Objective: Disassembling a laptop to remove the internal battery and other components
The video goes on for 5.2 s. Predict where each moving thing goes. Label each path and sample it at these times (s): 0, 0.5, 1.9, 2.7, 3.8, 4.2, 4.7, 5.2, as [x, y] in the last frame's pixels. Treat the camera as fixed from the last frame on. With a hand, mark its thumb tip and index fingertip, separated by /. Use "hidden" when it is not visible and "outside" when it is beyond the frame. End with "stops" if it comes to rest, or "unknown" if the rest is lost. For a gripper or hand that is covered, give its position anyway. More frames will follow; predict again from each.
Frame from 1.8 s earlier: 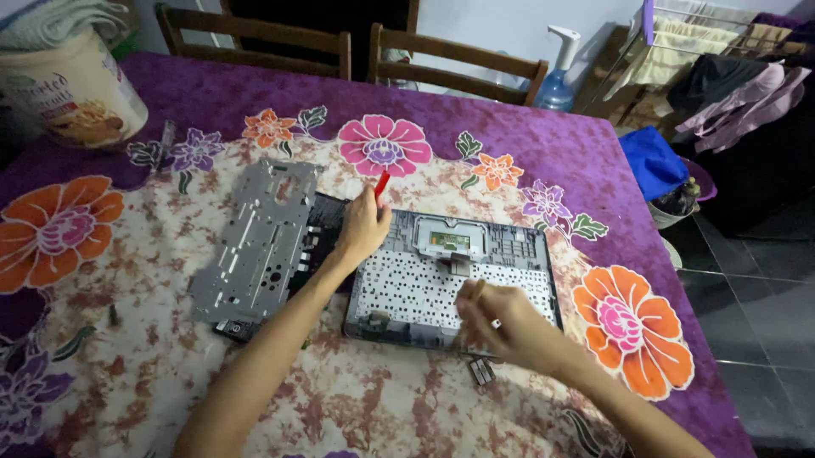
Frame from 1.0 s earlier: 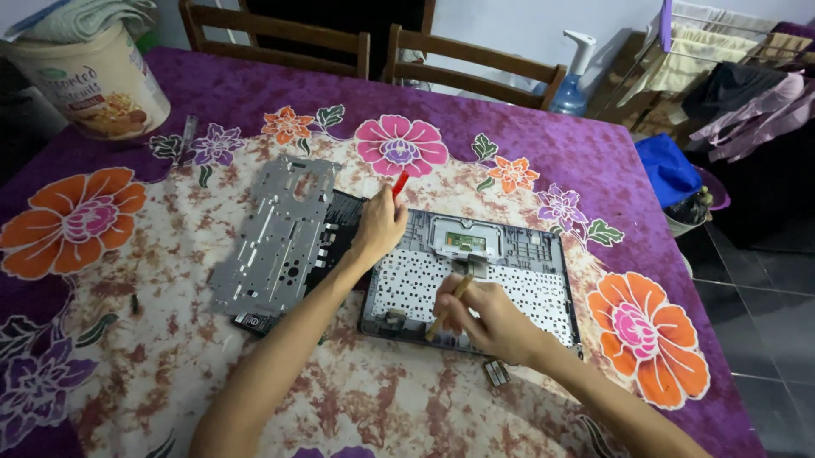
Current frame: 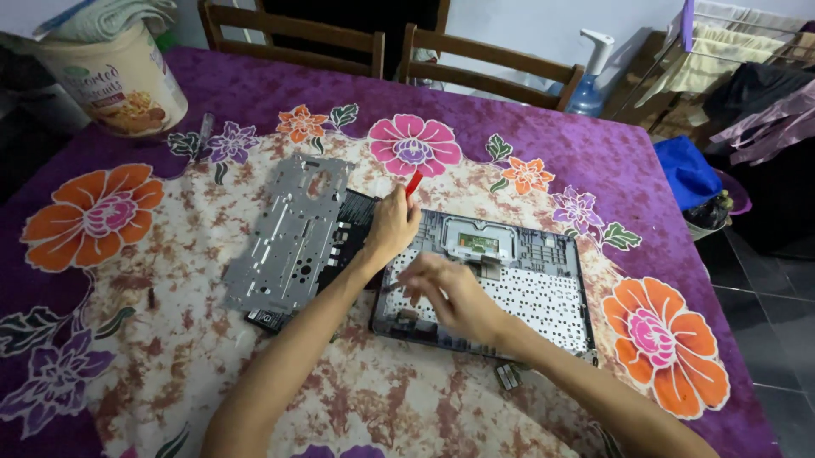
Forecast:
wooden-handled brush: [410, 280] [417, 249] [537, 282] [554, 292] [534, 329] [542, 337] [547, 343] [543, 316]
left hand: [418, 207]/[411, 205] [416, 203]/[410, 195] [413, 201]/[408, 185] [415, 201]/[410, 185] [412, 199]/[408, 188] [408, 198]/[410, 199] stops
right hand: [409, 279]/[405, 292] [417, 244]/[406, 256] [544, 259]/[534, 279] [562, 273]/[549, 289] [529, 329]/[529, 343] [533, 338]/[529, 355] [539, 349]/[528, 363] [537, 312]/[533, 325]

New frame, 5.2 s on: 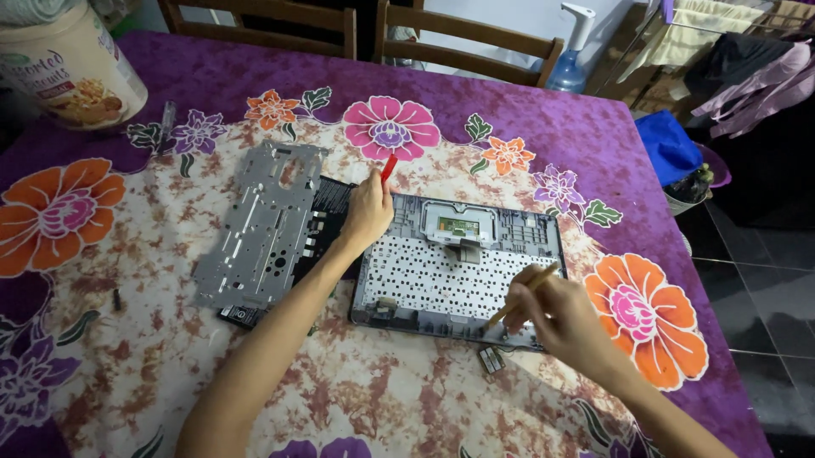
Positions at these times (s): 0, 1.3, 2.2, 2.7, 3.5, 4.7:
wooden-handled brush: [521, 296] [527, 295] [531, 287] [528, 292] [536, 286] [543, 284]
right hand: [514, 293]/[511, 306] [523, 290]/[518, 299] [524, 281]/[523, 295] [514, 293]/[517, 306] [524, 280]/[524, 293] [529, 281]/[532, 298]

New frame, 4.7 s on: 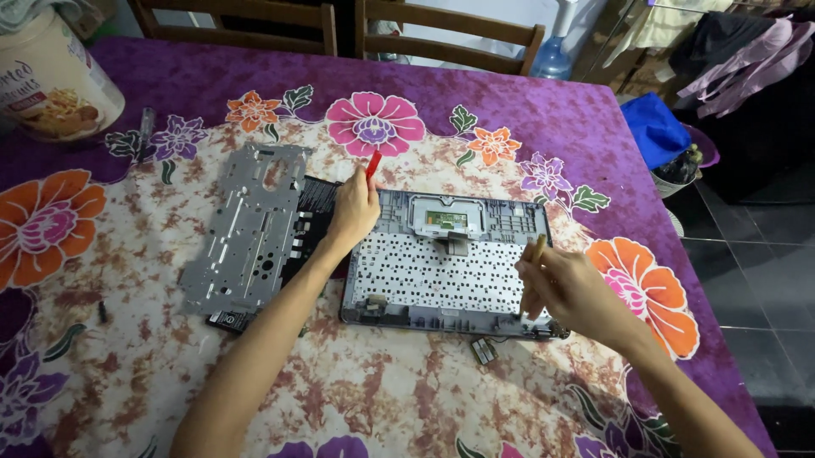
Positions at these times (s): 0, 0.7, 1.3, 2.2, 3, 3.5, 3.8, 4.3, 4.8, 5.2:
wooden-handled brush: [531, 274] [530, 284] [533, 276] [538, 279] [533, 256] [549, 246] [552, 244] [568, 231] [570, 228] [569, 223]
right hand: [516, 272]/[521, 288] [517, 283]/[520, 298] [521, 271]/[524, 287] [525, 275]/[527, 289] [526, 257]/[535, 273] [539, 248]/[554, 259] [543, 246]/[560, 265] [561, 231]/[565, 243] [562, 231]/[565, 247] [560, 222]/[561, 238]

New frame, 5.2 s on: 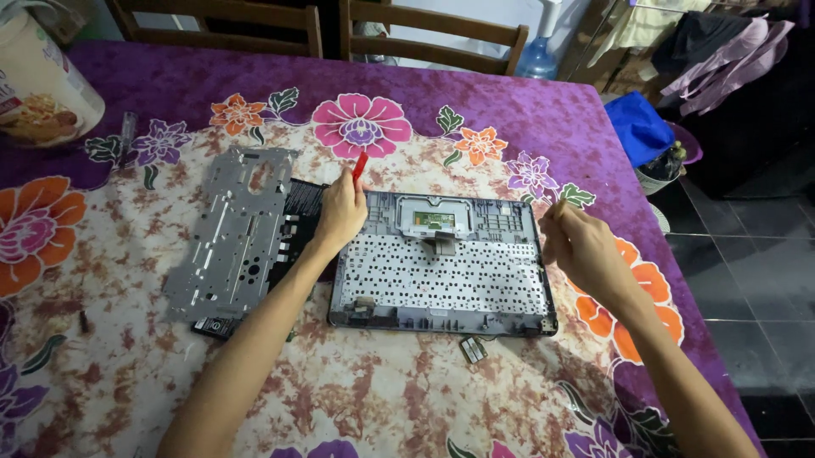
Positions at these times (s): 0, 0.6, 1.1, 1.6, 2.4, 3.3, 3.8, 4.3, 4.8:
wooden-handled brush: [554, 221] [553, 201] [551, 177] [550, 179] [534, 200] [513, 192] [493, 186] [500, 185] [499, 182]
right hand: [546, 220]/[547, 235] [549, 191]/[545, 205] [541, 173]/[541, 189] [541, 181]/[536, 185] [524, 188]/[523, 204] [507, 186]/[504, 199] [489, 180]/[484, 188] [496, 170]/[491, 191] [496, 173]/[491, 186]

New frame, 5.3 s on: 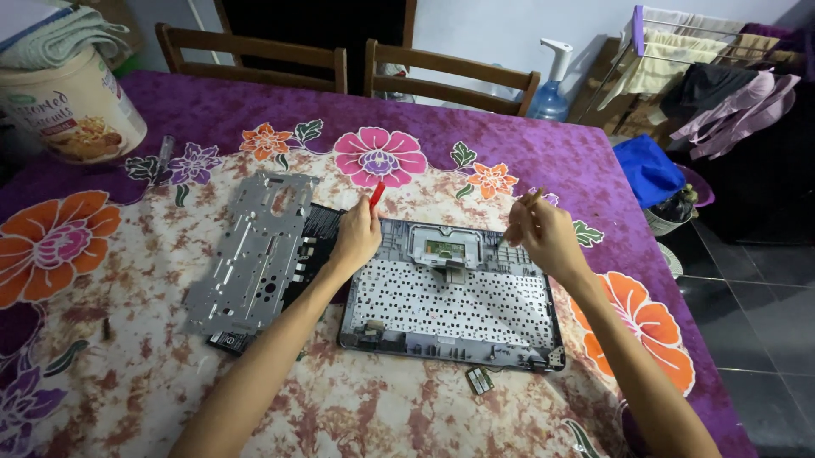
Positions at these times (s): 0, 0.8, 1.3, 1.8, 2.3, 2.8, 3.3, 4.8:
wooden-handled brush: [521, 218] [530, 223] [527, 220] [524, 224] [522, 228] [522, 231] [507, 239] [491, 268]
right hand: [516, 207]/[513, 221] [521, 215]/[524, 226] [520, 212]/[522, 221] [511, 218]/[511, 229] [513, 223]/[511, 233] [512, 224]/[517, 239] [503, 233]/[499, 244] [486, 265]/[485, 278]

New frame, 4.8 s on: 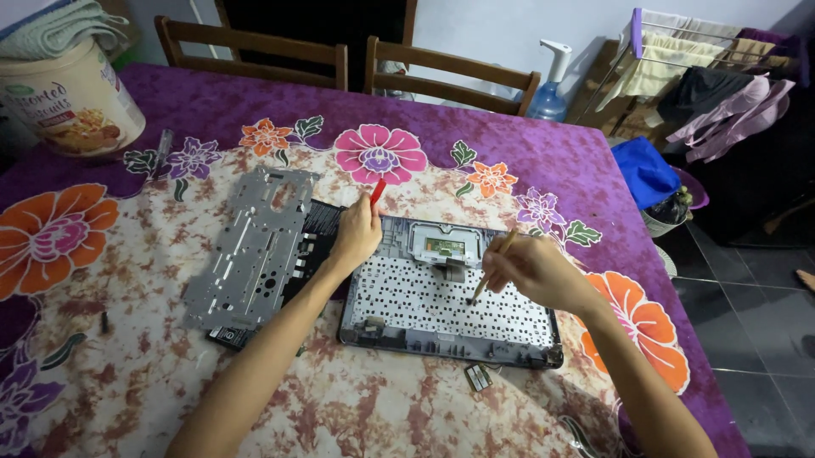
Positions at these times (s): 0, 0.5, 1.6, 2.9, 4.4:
wooden-handled brush: [493, 266] [478, 308] [489, 310] [478, 308] [468, 319]
right hand: [488, 263]/[486, 276] [469, 308]/[468, 318] [475, 317]/[486, 328] [466, 312]/[473, 322] [456, 319]/[470, 329]

